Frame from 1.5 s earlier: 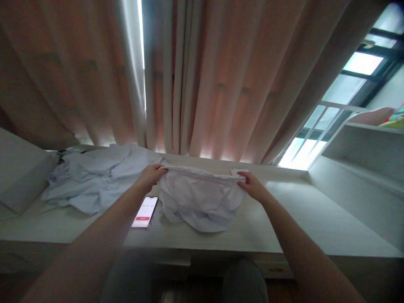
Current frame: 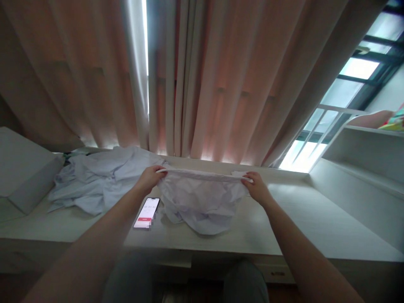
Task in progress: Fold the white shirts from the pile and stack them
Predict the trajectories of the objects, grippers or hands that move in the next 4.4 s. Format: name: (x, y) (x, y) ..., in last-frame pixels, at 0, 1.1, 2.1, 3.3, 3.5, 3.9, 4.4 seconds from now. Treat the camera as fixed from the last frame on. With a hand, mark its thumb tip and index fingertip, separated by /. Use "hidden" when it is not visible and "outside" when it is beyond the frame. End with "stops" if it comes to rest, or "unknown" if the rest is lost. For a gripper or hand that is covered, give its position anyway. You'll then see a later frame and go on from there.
white long-sleeved shirt: (203, 201) (206, 202) (209, 152) (227, 174) (224, 177) (219, 181) (211, 182)
left hand: (168, 173)/(167, 173) (171, 174)/(171, 177) (157, 65)/(156, 74) outside outside (151, 42)/(152, 58) (180, 118)/(176, 121)
right hand: (243, 180)/(242, 179) (248, 178)/(245, 178) (294, 82)/(286, 88) outside/(381, 25) (403, 7)/(370, 34) (326, 73)/(315, 86) (255, 128)/(256, 133)

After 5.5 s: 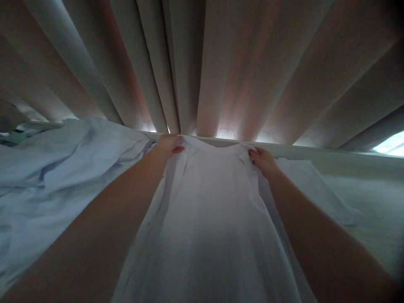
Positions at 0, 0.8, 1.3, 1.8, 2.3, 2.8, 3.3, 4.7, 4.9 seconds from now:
white long-sleeved shirt: (213, 226) (216, 220) (215, 219) (217, 223) (219, 260) outside outside outside outside
right hand: (252, 152)/(249, 151) (253, 155)/(254, 158) (241, 161)/(244, 153) (227, 174)/(231, 163) (296, 225)/(294, 212) (353, 295)/(350, 281) unknown

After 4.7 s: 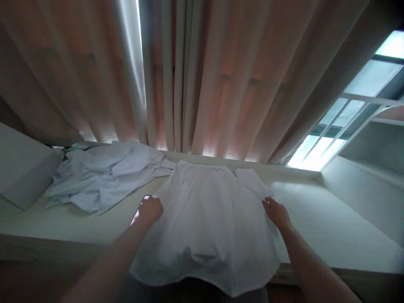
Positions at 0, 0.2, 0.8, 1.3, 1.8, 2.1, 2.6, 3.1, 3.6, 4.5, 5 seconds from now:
white long-sleeved shirt: (208, 223) (210, 223) (205, 224) (204, 225) (205, 225) (202, 214) (203, 208) (204, 208) (203, 206) (202, 209) (199, 218)
right hand: (264, 201)/(264, 200) (249, 186)/(247, 185) (226, 214)/(224, 211) (237, 219)/(237, 220) (233, 213)/(234, 206) (213, 201)/(213, 193) (210, 184)/(214, 179) (207, 184)/(205, 179) (206, 182)/(207, 178) (204, 200)/(203, 199) (195, 207)/(196, 207)

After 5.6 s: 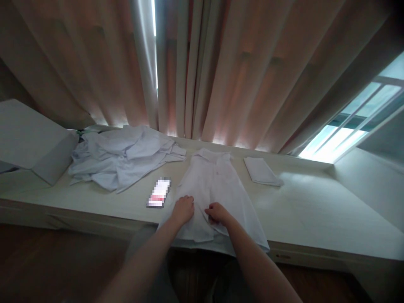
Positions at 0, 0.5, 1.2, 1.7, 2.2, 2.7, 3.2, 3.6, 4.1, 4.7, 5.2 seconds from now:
left hand: (193, 203)/(193, 203) (200, 207)/(199, 206) (206, 222)/(203, 221) (206, 220)/(204, 220) (206, 209)/(206, 206) (212, 210)/(212, 203) (208, 197)/(208, 189) (208, 197)/(208, 188) (198, 189)/(198, 183) (211, 194)/(208, 190) (217, 201)/(218, 192)
right hand: (207, 210)/(207, 213) (214, 221)/(215, 222) (223, 228)/(221, 230) (223, 254)/(221, 256) (222, 222)/(221, 224) (219, 199)/(218, 198) (214, 182)/(214, 182) (207, 178)/(211, 173) (226, 191)/(228, 182) (224, 196)/(225, 188) (237, 184)/(234, 182)

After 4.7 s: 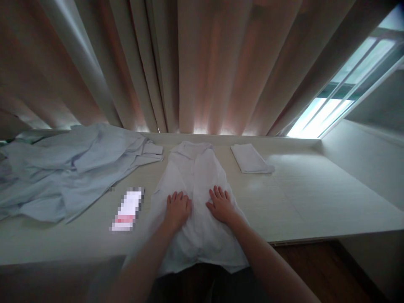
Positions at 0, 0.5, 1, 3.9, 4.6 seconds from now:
left hand: (192, 204)/(190, 197) (201, 211)/(201, 198) unknown
right hand: (209, 202)/(211, 190) (224, 182)/(221, 179) (217, 182)/(216, 179) (226, 172)/(224, 174) (257, 141)/(255, 142)

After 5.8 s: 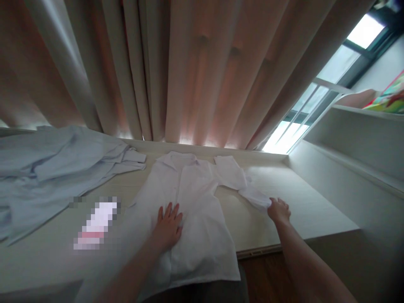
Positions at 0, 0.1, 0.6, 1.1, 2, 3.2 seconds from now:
white long-sleeved shirt: (183, 217) (183, 218) (184, 215) (184, 215) (175, 214) (177, 224)
left hand: (180, 227)/(183, 215) (183, 228)/(185, 217) (188, 231)/(189, 218) (177, 211)/(177, 198) (132, 214)/(134, 205) unknown
right hand: (271, 204)/(268, 198) (268, 206)/(265, 198) (223, 213)/(222, 205) (212, 204)/(215, 192) (158, 218)/(159, 203) (157, 228)/(157, 219)

